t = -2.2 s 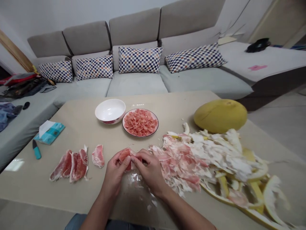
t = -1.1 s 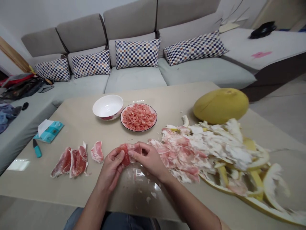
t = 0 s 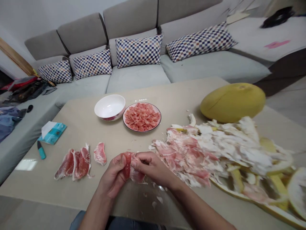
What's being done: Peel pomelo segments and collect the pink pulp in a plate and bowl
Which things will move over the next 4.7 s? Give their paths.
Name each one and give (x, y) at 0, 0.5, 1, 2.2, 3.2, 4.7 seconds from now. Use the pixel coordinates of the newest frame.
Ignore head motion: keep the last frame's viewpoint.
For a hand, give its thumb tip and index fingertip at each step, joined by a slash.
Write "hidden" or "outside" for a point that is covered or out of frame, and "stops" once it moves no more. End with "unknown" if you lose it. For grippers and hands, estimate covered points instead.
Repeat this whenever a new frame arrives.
pink pomelo segment: (128, 164) (126, 160) (122, 154) (129, 162) (129, 160) (129, 159)
left hand: (127, 156)/(132, 154) (125, 155)/(128, 151) (119, 148)/(122, 145) (128, 150)/(131, 159) (127, 151)/(130, 161) (129, 153)/(134, 153)
right hand: (131, 161)/(138, 175) (131, 158)/(138, 175) (126, 165)/(134, 162) (132, 174)/(138, 178) (133, 170)/(134, 177) (137, 154)/(135, 158)

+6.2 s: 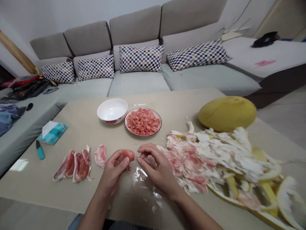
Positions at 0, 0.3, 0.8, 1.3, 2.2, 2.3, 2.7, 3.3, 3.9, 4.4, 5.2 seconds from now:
pink pomelo segment: (127, 157) (129, 159) (127, 159) (126, 158) (123, 156) (124, 156) (129, 157) (124, 156) (130, 162) stops
left hand: (129, 157)/(131, 155) (134, 162)/(134, 157) (132, 160)/(133, 157) (130, 159)/(132, 157) (126, 154)/(128, 153) (128, 156)/(129, 154) (134, 158)/(134, 154) (123, 151)/(125, 152) (140, 167)/(133, 159) (140, 168)/(135, 162) (141, 169)/(137, 163)
right hand: (140, 157)/(139, 155) (133, 165)/(135, 155) (136, 160)/(132, 155) (139, 153)/(136, 155) (144, 128)/(141, 124) (138, 143)/(135, 141) (138, 156)/(139, 159) (139, 163)/(140, 172) (139, 162)/(138, 157) (139, 161)/(139, 166) (140, 155)/(138, 162)

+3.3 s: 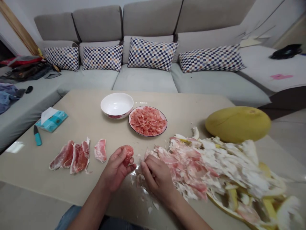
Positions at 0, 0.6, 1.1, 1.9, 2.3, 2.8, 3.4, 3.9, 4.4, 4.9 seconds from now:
pink pomelo segment: (128, 154) (134, 162) (135, 164) (134, 164) (132, 158) (131, 155) (131, 159) (133, 162) (134, 159) (132, 158)
left hand: (127, 149)/(129, 150) (144, 168)/(137, 159) (144, 169)/(139, 162) (146, 171)/(141, 163) (140, 163)/(138, 160) (132, 152)/(133, 151) (140, 162)/(138, 157) (142, 166)/(140, 160) (141, 162)/(138, 158) (139, 160)/(136, 156)
right hand: (142, 163)/(143, 173) (143, 162)/(142, 157) (144, 162)/(143, 167) (146, 156)/(142, 162) (146, 156)/(146, 162) (153, 103)/(145, 109) (147, 154)/(144, 152) (142, 161)/(142, 161) (149, 157)/(145, 156) (145, 159)/(144, 153)

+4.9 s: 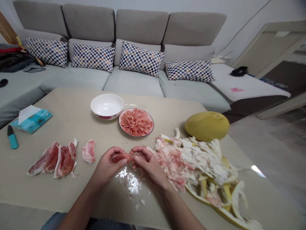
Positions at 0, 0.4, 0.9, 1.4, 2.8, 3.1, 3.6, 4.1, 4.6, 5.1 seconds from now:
pink pomelo segment: (121, 157) (122, 158) (121, 154) (118, 152) (124, 157) (124, 158) stops
left hand: (128, 159)/(125, 156) (129, 160)/(126, 157) (124, 155)/(122, 151) (119, 151)/(120, 147) (129, 158)/(127, 155) stops
right hand: (134, 157)/(133, 152) (134, 156)/(132, 158) (139, 151)/(138, 151) (141, 112)/(138, 112) (128, 162)/(129, 159) (129, 163)/(128, 159) (125, 166)/(128, 154) (130, 160)/(126, 156) (130, 156)/(126, 154) (131, 157)/(130, 158)

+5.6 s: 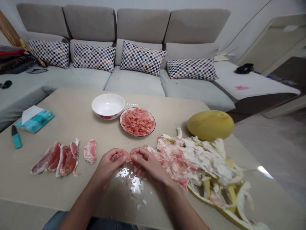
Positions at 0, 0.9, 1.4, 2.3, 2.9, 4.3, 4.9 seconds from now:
pink pomelo segment: (121, 157) (122, 156) (118, 153) (115, 154) (111, 150) (118, 152) (120, 155)
dark-rimmed plate of pink pulp: (138, 122) (138, 122) (138, 122) (135, 121) (143, 113) (150, 108) (150, 108)
left hand: (128, 155)/(128, 155) (127, 155)/(127, 154) (120, 149)/(121, 149) (117, 148)/(119, 149) (112, 146)/(113, 147) (119, 153)/(120, 147) (126, 156)/(124, 151)
right hand: (131, 155)/(132, 156) (138, 150)/(135, 151) (140, 112)/(138, 112) (121, 122)/(118, 125) (129, 123)/(130, 121) (124, 156)/(124, 149) (128, 153)/(127, 155)

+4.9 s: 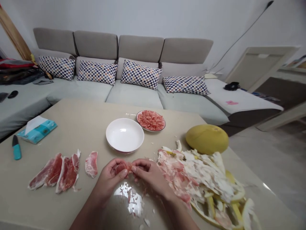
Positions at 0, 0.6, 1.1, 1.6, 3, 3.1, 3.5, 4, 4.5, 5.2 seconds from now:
pink pomelo segment: (123, 168) (125, 170) (125, 171) (124, 169) (118, 164) (119, 164) (120, 165) (123, 165) (125, 167) (114, 161)
small bit of pink pulp: hidden hidden hidden (135, 166) (133, 138) (133, 138) (133, 141) (127, 137) stops
left hand: (129, 169)/(127, 164) (132, 173)/(130, 167) (131, 173)/(129, 169) (130, 171)/(126, 166) (120, 162)/(120, 158) (119, 162)/(119, 158) (121, 163)/(121, 159) (124, 165)/(124, 160) (126, 166)/(125, 163) (110, 158)/(110, 154)
right hand: (131, 167)/(130, 168) (130, 170)/(128, 163) (133, 168)/(132, 169) (135, 163)/(133, 164) (134, 137)/(133, 136) (133, 137)/(132, 135) (137, 142)/(134, 137) (133, 168)/(131, 159) (137, 171)/(131, 171) (133, 174)/(130, 179)

